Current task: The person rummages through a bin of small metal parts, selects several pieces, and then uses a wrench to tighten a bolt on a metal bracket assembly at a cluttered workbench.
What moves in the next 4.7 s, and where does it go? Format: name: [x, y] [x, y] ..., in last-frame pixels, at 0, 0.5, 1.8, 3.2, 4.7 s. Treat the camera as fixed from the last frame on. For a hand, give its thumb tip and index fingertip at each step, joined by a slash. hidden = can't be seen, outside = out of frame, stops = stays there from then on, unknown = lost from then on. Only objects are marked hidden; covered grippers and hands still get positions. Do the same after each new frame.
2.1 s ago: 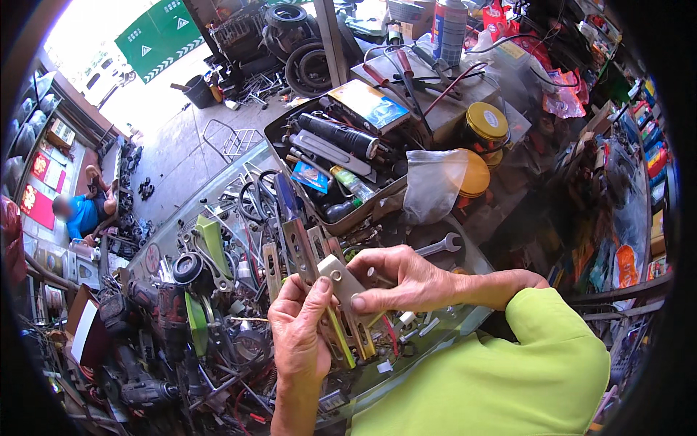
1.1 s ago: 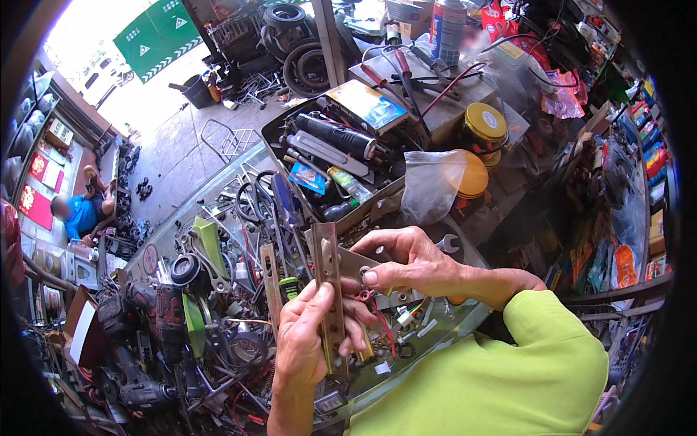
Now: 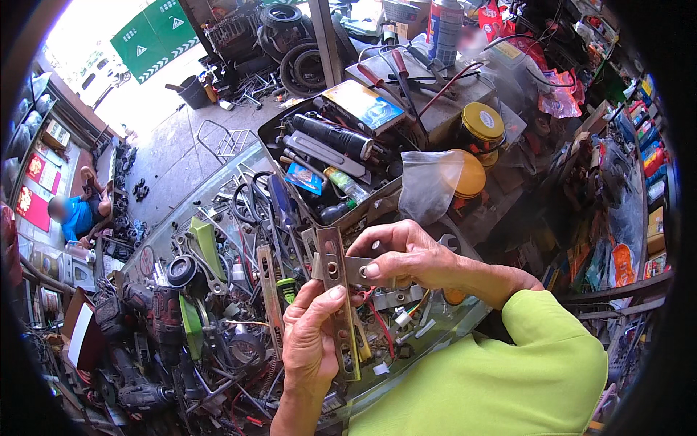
long slotted metal bracket: [340, 305] [336, 311] [336, 310] [329, 288] [315, 292]
short bent metal plate with threaded holes: [354, 271] [353, 270] [352, 269] [339, 271] [313, 276]
long dark threaded bolt: [379, 246] [386, 232] [381, 249] [357, 292] [349, 290]
left hand: [337, 293]/[337, 275] [333, 296]/[333, 276] [330, 290]/[332, 271] [342, 296]/[330, 281] [324, 302]/[307, 284]
right hand: [369, 271]/[348, 258] [367, 251]/[354, 246] [398, 216]/[389, 208] [379, 310]/[383, 290] [366, 304]/[375, 288]

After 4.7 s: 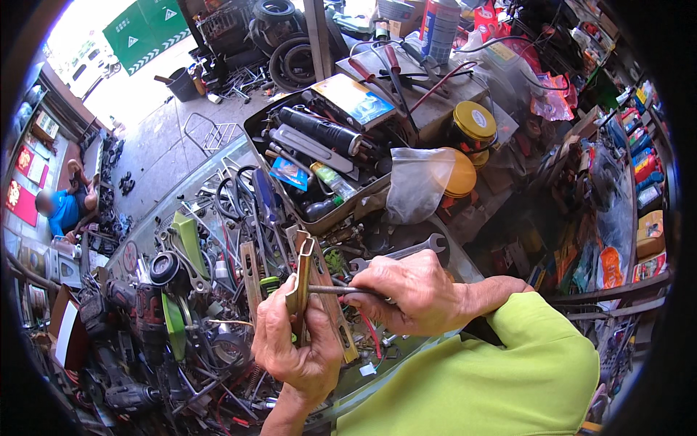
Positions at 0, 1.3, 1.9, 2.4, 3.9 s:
long slotted metal bracket: [301, 292] [289, 291] [284, 298] [252, 363] [263, 373]
short bent metal plate with threaded holes: [298, 275] [285, 278] [277, 294] [242, 325] [262, 347]
long dark threaded bolt: [335, 290] [327, 294] [322, 308] [353, 245] hidden
left hand: [310, 302]/[292, 283] [297, 305]/[275, 287] [296, 315]/[272, 302] [239, 352]/[227, 333] [265, 366]/[253, 351]
right hand: [354, 305]/[363, 288] [352, 304]/[347, 299] [346, 316]/[346, 302] [361, 257]/[365, 240] [276, 379]/[262, 360]

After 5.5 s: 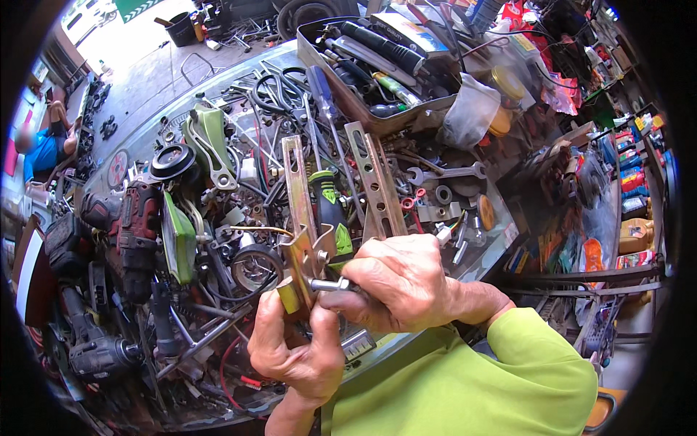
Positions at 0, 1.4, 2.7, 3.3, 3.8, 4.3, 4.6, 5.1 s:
long slotted metal bracket: [302, 278] [323, 307] [326, 304] [331, 299] [310, 296] [313, 315] stops
short bent metal plate with threaded holes: [311, 265] [326, 277] [327, 277] [332, 274] [308, 287] [329, 268] [338, 267] [337, 262]
short silver hex bolt: [330, 286] [353, 310] [352, 305] [355, 303] [348, 294] [299, 272] [306, 268] [302, 264]
left hand: [313, 304]/[296, 279] [346, 320]/[306, 298] [340, 314]/[310, 292] [338, 315]/[314, 292] [320, 304]/[302, 286] [306, 288]/[303, 272] [309, 286]/[313, 272] [299, 276]/[309, 265]
right hand: [332, 306]/[352, 275] [353, 320]/[378, 300] [351, 317]/[364, 284] [353, 322]/[367, 289] [343, 314]/[374, 289] [438, 175]/[440, 171] [470, 182]/[461, 163] [474, 188]/[477, 173]

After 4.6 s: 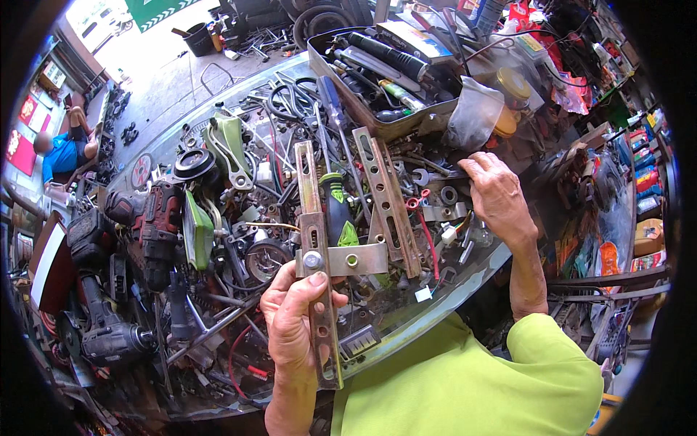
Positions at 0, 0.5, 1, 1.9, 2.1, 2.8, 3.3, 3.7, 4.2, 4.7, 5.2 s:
long slotted metal bracket: [320, 303] [316, 301] [329, 301] [333, 303] [326, 302] [340, 309] [305, 299] [336, 250] [316, 307] [311, 303] [344, 318]
short bent metal plate with threaded holes: [343, 261] [341, 255] [356, 262] [357, 260] [347, 259] [366, 274] [311, 251] [349, 254] [342, 262] [331, 254] [372, 275]
short silver hex bolt: [313, 261] [309, 256] [328, 265] [332, 268] [322, 266] [353, 280] [294, 259] [352, 268] [312, 265] [303, 259] [369, 279]
silver open-end wrench: [446, 175] [455, 184] [433, 245] [395, 266] [384, 279] [410, 262] [343, 304] [334, 293] [337, 197] [354, 309] [287, 236]
left hand: [315, 277]/[320, 265] [305, 268]/[316, 258] [324, 274]/[332, 262] [329, 276]/[334, 265] [318, 274]/[322, 266] [348, 282]/[346, 267] [294, 267]/[294, 258] [331, 266]/[318, 248] [311, 277]/[316, 261] [306, 271]/[308, 261] [365, 285]/[359, 268]
right hand: [477, 183]/[467, 164] [480, 188]/[482, 173] [463, 236]/[456, 221] [421, 266]/[407, 254] [402, 287]/[388, 264] [435, 264]/[411, 248] [398, 357]/[371, 344] [308, 396]/[297, 376] [331, 141]/[343, 156] [392, 365]/[380, 339] [242, 242]/[265, 220]

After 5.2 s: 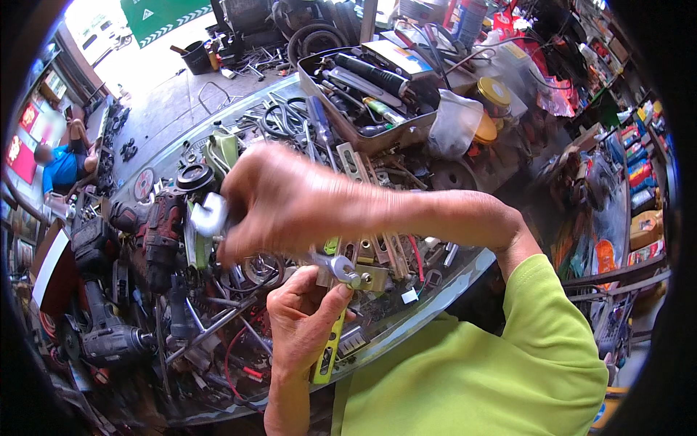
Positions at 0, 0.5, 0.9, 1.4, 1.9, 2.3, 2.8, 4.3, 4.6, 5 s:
long slotted metal bracket: [332, 318] [325, 319] [328, 323] [314, 311] [310, 308] [334, 267] [320, 314] [323, 277] [323, 276] [333, 288]
short bent metal plate with threaded holes: [357, 278] [357, 281] [367, 289] [348, 278] [333, 268] [340, 280] [351, 279] [371, 244] [367, 245] [385, 263]
short silver hex bolt: [354, 281] [338, 279] [346, 285] [319, 275] [312, 270] [320, 272] [330, 275] [342, 231] [331, 232] [359, 247]
silver open-end wrench: [278, 242] [365, 196] [362, 212] [368, 222] [358, 321] [276, 407] [338, 211] [399, 179] [408, 282] [458, 170]
left hand: [350, 286]/[345, 272] [338, 286]/[340, 272] [344, 292]/[347, 278] [314, 284]/[326, 270] [302, 280]/[309, 262] [331, 286]/[326, 273] [322, 286]/[330, 267] [334, 240]/[344, 226] [335, 244]/[346, 230] [354, 258]/[365, 241]
right hand: [237, 246]/[258, 227] [370, 139]/[381, 159] [350, 157]/[363, 176] [399, 189]/[383, 184] [380, 361]/[379, 345] [315, 374]/[327, 359] [327, 163]/[336, 173] [415, 144]/[406, 147] [436, 319]/[420, 289] [482, 173]/[466, 148]

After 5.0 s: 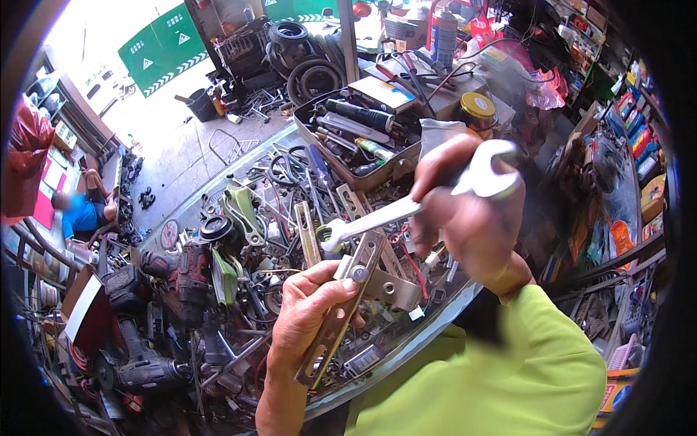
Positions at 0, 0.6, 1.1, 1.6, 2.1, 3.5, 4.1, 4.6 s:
long slotted metal bracket: [340, 310] [347, 325] [348, 326] [337, 303] [346, 299] [331, 282] [341, 299] [351, 316]
short bent metal plate with threaded holes: [381, 284] [395, 301] [398, 304] [379, 275] [362, 269] [366, 266] [379, 272] [393, 278]
short silver hex bolt: [358, 274] [370, 289] [378, 291] [347, 265] [360, 267] [338, 262] [359, 269] [381, 277]
silver open-end wrench: [408, 207] [410, 212] [404, 222] [419, 261] [379, 323] [396, 298] [315, 323] [392, 214]
left hand: [353, 283]/[364, 268] [364, 297]/[375, 280] [367, 295]/[376, 287] [338, 274]/[353, 264] [356, 274]/[353, 260] [331, 266]/[341, 253] [366, 287]/[363, 277] [369, 287]/[375, 268]
right hand: [427, 206]/[415, 187] [441, 164]/[419, 179] [426, 178]/[406, 194] [453, 264]/[439, 244] [386, 356]/[376, 347] [416, 322]/[407, 303] [334, 321]/[320, 302] [383, 174]/[389, 186]

